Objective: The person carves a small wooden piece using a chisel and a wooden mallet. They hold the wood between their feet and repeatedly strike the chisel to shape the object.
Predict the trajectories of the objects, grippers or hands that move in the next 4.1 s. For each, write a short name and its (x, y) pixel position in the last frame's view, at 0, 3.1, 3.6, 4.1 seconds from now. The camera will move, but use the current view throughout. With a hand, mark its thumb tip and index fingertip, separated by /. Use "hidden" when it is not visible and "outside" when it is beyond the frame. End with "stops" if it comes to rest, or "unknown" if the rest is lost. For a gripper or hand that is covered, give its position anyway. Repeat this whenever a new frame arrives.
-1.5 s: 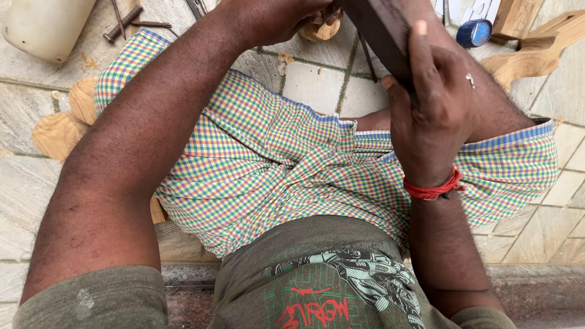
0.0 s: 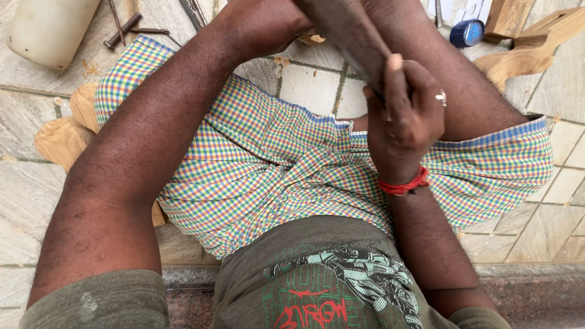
dark wooden mallet block: (349, 38) (382, 24) (399, 34) (366, 30)
right hand: (369, 82)/(394, 51) (385, 67)/(415, 10) (391, 83)/(428, 36) (382, 82)/(399, 37)

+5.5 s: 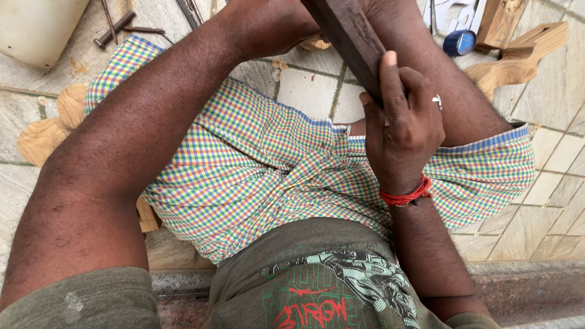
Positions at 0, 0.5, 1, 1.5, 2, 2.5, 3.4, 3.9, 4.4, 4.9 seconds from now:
dark wooden mallet block: (352, 38) (447, 58) (450, 68) (384, 45) (378, 27) (381, 45) (391, 22) (385, 48) (384, 49) (475, 66)
flat metal chisel: hidden (303, 10) (291, 24) hidden hidden hidden hidden hidden hidden (296, 71)
left hand: (326, 27)/(337, 24) (308, 9)/(300, 18) (312, 32)/(302, 25) (305, 48)/(293, 20) (287, 55)/(277, 58) (301, 50)/(297, 25) (296, 49)/(286, 51) (304, 44)/(296, 36) (306, 40)/(295, 36) (316, 62)/(310, 60)
right hand: (363, 90)/(387, 59) (415, 90)/(471, 52) (421, 89)/(481, 52) (419, 64)/(418, 34) (416, 52)/(410, 20) (408, 55)/(399, 32) (424, 63)/(445, 21) (406, 56)/(400, 37) (405, 58)/(402, 40) (474, 54)/(476, 40)

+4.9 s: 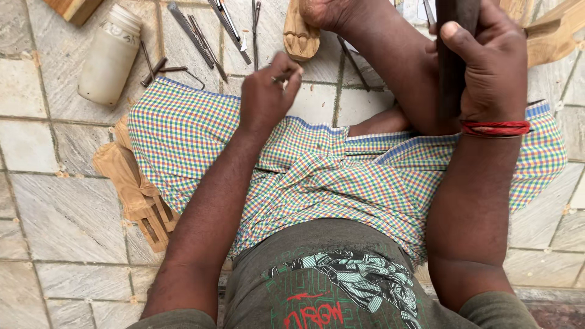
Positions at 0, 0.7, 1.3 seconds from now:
flat metal chisel: (282, 79) (279, 46) (243, 14)
left hand: (300, 67)/(293, 66) (290, 46)/(285, 42) (254, 17)/(241, 12)
right hand: (448, 30)/(451, 14) (447, 17)/(446, 9) (443, 17)/(444, 12)

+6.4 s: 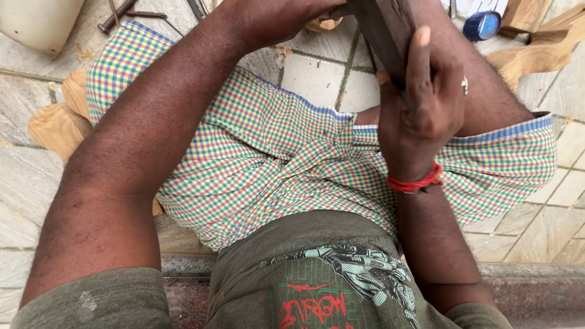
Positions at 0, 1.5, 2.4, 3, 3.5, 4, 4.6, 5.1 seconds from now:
dark wooden mallet block: (386, 35) (422, 24) (388, 13) (382, 22) (388, 15) (384, 31) (392, 33) (509, 60)
flat metal chisel: (336, 12) (303, 14) hidden hidden hidden hidden hidden (288, 18)
left hand: (325, 7)/(338, 5) (318, 16)/(308, 8) (313, 29)/(306, 14) (307, 25)/(296, 4) (312, 32)/(304, 19) (317, 23)/outside (316, 33)/(313, 10) (313, 24)/(301, 18)
right hand: (382, 67)/(417, 34) (437, 64)/(474, 16) (427, 33)/(410, 1) (437, 47)/(432, 15) (442, 38)/(444, 9) (420, 50)/(410, 16) (427, 38)/(417, 15) (512, 23)/(516, 21)

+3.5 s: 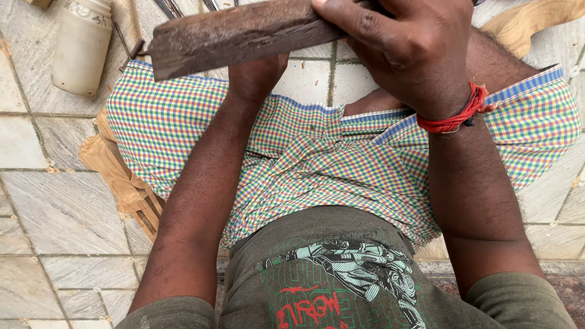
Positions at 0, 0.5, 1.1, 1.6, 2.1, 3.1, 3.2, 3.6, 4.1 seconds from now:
dark wooden mallet block: (291, 26) (296, 39) (311, 36) (465, 28) outside outside outside outside outside
flat metal chisel: hidden hidden hidden (256, 34) (272, 33) (231, 2) outside outside outside
left hand: (288, 39)/(277, 29) (285, 31)/(269, 13) (289, 40)/(278, 20) (280, 33)/(269, 31) (287, 25)/(275, 21) (251, 15)/(244, 5) (248, 1)/outside outside (247, 3)/outside
right hand: (359, 29)/(334, 8) (341, 46)/(313, 21) (352, 32)/(326, 15) outside (416, 21)/(425, 9) outside outside outside outside

